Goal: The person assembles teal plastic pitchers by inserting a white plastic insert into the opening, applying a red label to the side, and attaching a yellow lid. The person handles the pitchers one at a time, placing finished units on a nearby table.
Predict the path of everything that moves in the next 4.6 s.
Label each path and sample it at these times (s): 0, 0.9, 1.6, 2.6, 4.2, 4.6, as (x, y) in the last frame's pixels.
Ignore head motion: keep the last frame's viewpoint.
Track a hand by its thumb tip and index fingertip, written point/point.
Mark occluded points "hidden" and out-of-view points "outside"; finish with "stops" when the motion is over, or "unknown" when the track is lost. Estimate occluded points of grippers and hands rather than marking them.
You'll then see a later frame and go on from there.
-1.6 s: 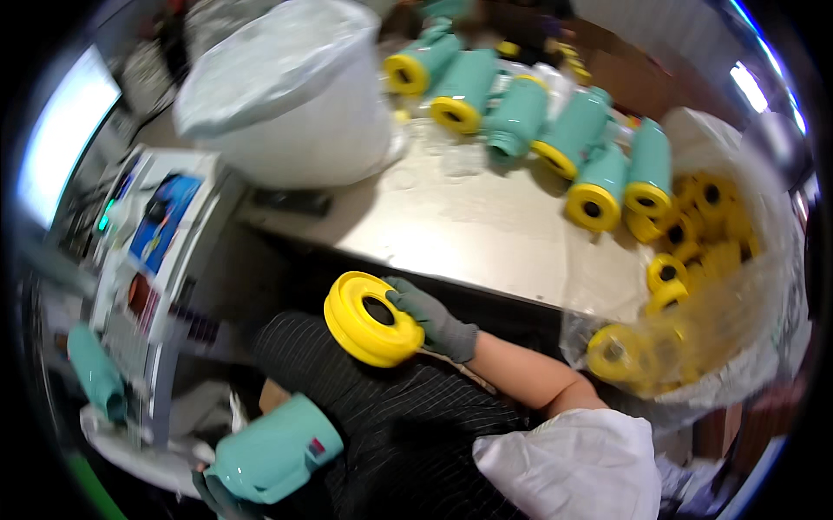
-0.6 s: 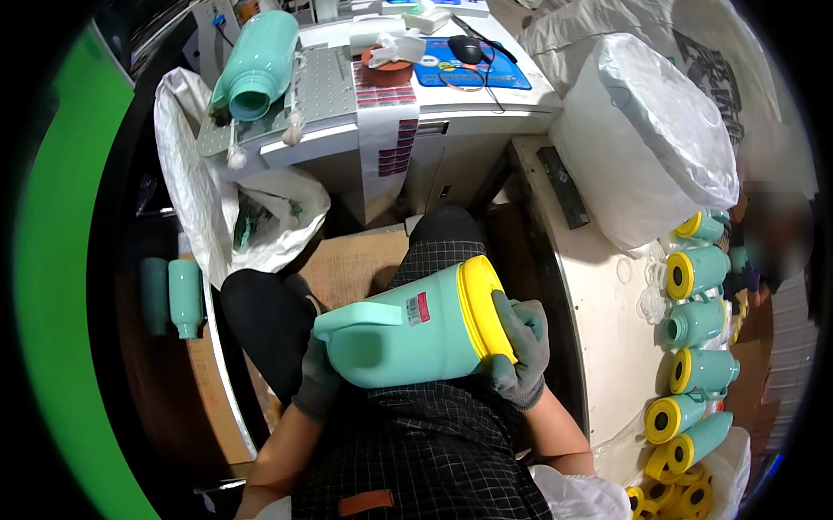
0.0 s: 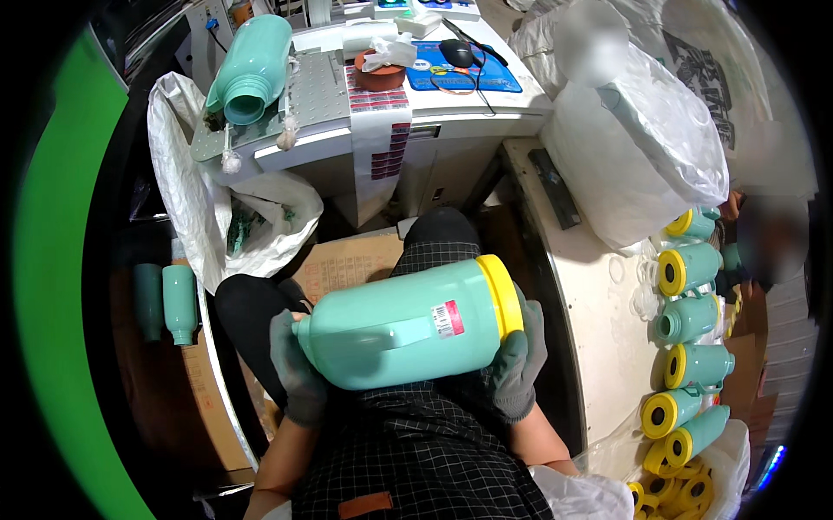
teal pitcher: (401, 325) (733, 299) (722, 299) stops
yellow lid: (501, 299) (686, 310) (704, 299) stops
teal pitcher: (180, 303) (180, 303) (180, 303) (164, 274) (365, 368) (386, 349)
left hand: (284, 332)/(304, 314) (373, 313)/(378, 284) (285, 305)/(260, 285) (188, 330)/(168, 326) (402, 402)/(403, 340) (399, 371)/(410, 311)
right hand: (513, 336)/(503, 292) (708, 329)/(705, 305) (580, 287)/(574, 274) (370, 316)/(369, 285) (372, 256)/(393, 201) (563, 292)/(565, 285)

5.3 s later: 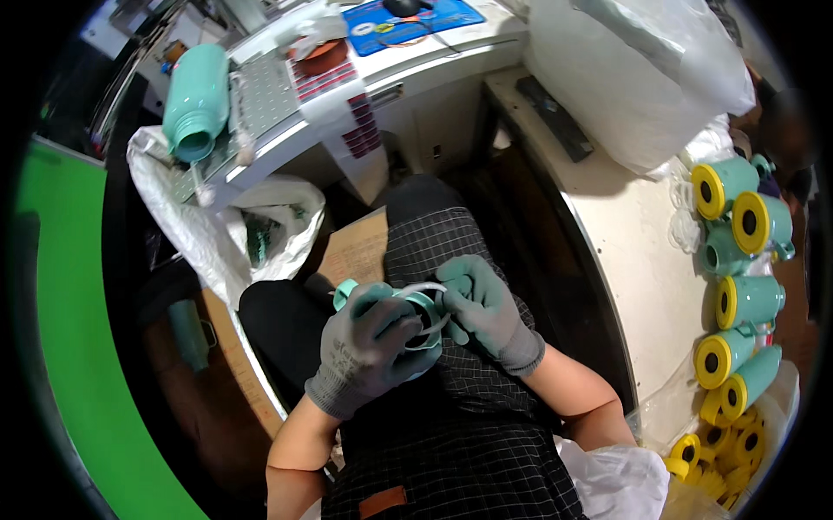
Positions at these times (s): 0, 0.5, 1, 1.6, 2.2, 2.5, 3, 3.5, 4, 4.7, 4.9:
teal pitcher: (401, 331) (368, 340) (366, 341) (369, 341) (362, 356) (365, 358) (444, 342) (498, 243) (490, 242) (498, 244) (491, 244)
white plastic ring insert: (419, 316) (386, 334) (383, 334) (380, 334) hidden hidden hidden hidden hidden hidden hidden
left hand: (425, 352)/(418, 323) (403, 365)/(380, 341) (363, 328)/(361, 298) (376, 365)/(371, 335) (352, 339)/(354, 319) (365, 335)/(365, 320) (443, 368)/(414, 307) (369, 146)/(353, 135) (345, 144)/(336, 123) (399, 220)/(402, 215) (422, 220)/(427, 217)
right hand: (444, 296)/(442, 267) (405, 384)/(396, 344) (372, 370)/(380, 328) (391, 375)/(387, 337) (375, 380)/(386, 354) (375, 387)/(386, 361) (517, 351)/(521, 297) (528, 336)/(588, 265) (510, 336)/(575, 270) (501, 334)/(566, 277) (494, 335)/(561, 278)

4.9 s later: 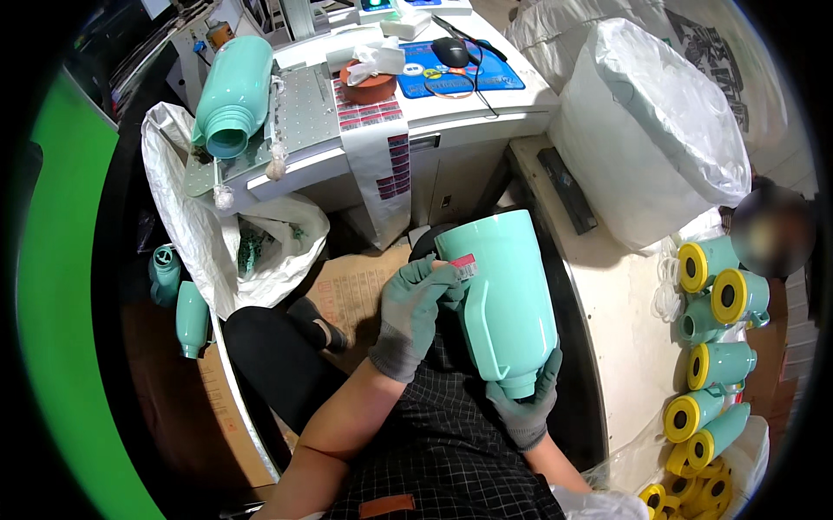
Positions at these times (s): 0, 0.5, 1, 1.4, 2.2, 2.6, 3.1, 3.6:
teal pitcher: (501, 302) (500, 299) (503, 180) (231, 104) (228, 85) (245, 87) stops
teal pitcher: (234, 95) (234, 95) (226, 92) (289, 390) (328, 388) (361, 378) (378, 369) (379, 372)
red label: (462, 266) (467, 263) (469, 119) hidden hidden hidden hidden hidden
teal pitcher with yellow lid: (707, 318) (707, 318) (707, 318) (707, 318) (707, 318) (707, 318) (636, 392) (661, 330)
left hand: (449, 273)/(455, 270) (416, 274)/(398, 268) (239, 149)/(238, 105) (313, 383)/(262, 326) (351, 381)/(319, 321) (329, 365)/(313, 300) (358, 328)/(364, 283) (358, 332)/(364, 285)
right hand: (489, 384)/(559, 339) (491, 384)/(557, 336) (529, 294)/(603, 235) (289, 162)/(262, 93) (238, 136)/(220, 108) (349, 273)/(336, 229) (631, 395)/(678, 383) (676, 362)/(696, 354)

